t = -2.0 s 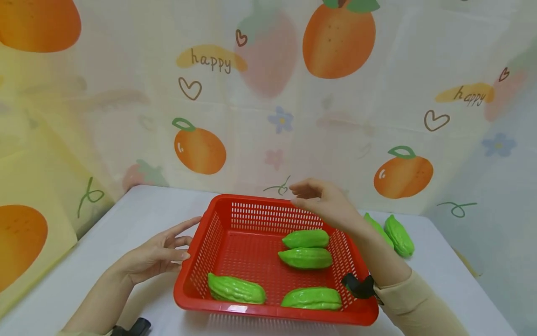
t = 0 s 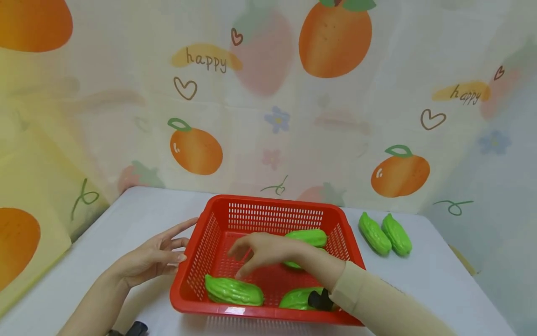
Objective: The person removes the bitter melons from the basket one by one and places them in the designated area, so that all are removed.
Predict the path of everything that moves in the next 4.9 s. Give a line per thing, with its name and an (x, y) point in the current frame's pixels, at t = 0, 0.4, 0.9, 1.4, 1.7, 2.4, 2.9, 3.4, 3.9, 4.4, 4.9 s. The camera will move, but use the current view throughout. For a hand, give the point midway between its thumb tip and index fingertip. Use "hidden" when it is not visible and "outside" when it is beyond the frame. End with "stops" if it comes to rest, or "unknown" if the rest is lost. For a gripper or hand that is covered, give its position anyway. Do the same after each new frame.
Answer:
green bitter melon: (234, 292) (234, 292) (234, 292) (234, 291) (235, 291) (234, 288) (236, 279) (240, 262) (249, 243) (264, 224) (278, 214)
right hand: (228, 266) (229, 272) (232, 285) (232, 289) (233, 289) (234, 284) (235, 274) (239, 260) (247, 242) (263, 222) (276, 212)

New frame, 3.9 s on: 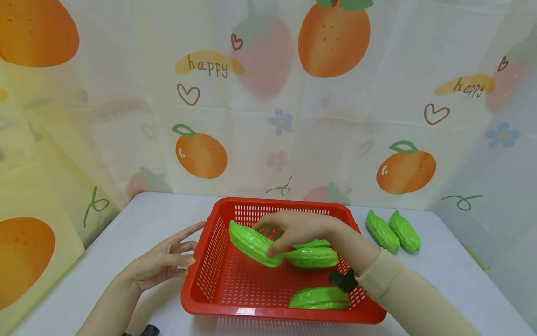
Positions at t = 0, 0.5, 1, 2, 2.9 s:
green bitter melon: (256, 245) (271, 225) (284, 214) (320, 197) (356, 194)
right hand: (254, 243) (269, 223) (282, 212) (318, 197) (356, 192)

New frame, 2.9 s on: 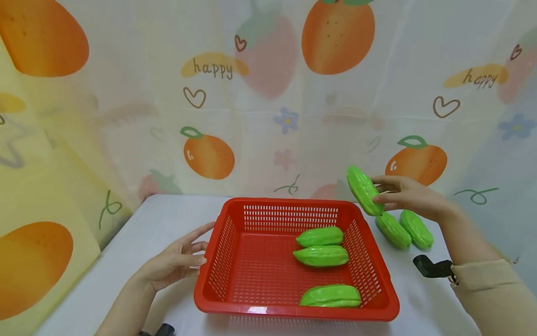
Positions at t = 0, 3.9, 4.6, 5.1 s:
green bitter melon: (365, 190) hidden (448, 231) (446, 228)

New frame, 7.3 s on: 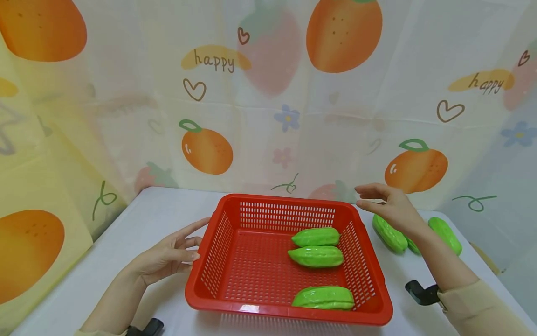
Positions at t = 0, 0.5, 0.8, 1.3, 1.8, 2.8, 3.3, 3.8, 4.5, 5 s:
right hand: (351, 196) (340, 189) (324, 184) (301, 198) (296, 218) (299, 232) (302, 236) (305, 238) (302, 235) (298, 228)

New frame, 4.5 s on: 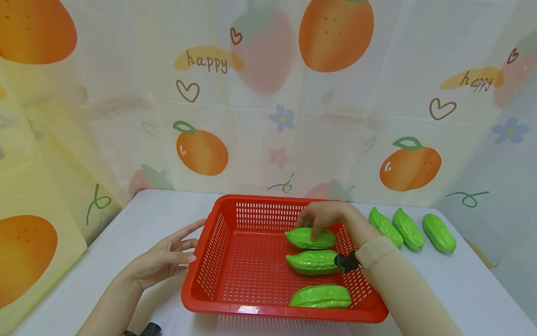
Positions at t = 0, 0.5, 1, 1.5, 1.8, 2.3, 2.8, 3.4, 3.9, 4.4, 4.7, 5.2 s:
green bitter melon: (310, 239) (307, 234) (305, 228) (307, 216) (313, 208) (327, 201) (344, 201) (364, 210) (382, 221) (391, 231) (398, 242) (405, 255)
right hand: (299, 235) (294, 227) (293, 220) (294, 208) (300, 199) (316, 190) (333, 190) (355, 197) (371, 203) (382, 217) (388, 227) (395, 239)

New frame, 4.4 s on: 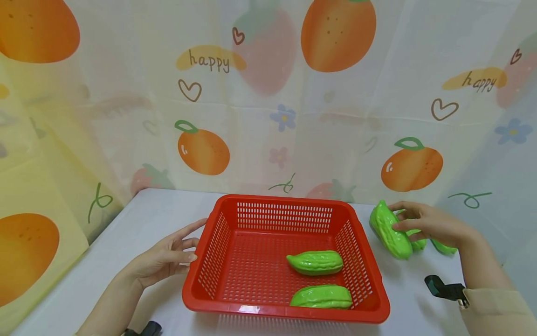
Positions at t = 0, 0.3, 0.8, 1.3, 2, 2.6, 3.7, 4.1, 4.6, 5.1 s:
green bitter melon: (393, 231) (400, 243) (406, 255) (409, 267) (412, 277) (414, 278) (414, 279) (415, 279) stops
right hand: (383, 217) (390, 228) (397, 240) (398, 250) (400, 260) (402, 262) (402, 261) (404, 260) (409, 258) (409, 247)

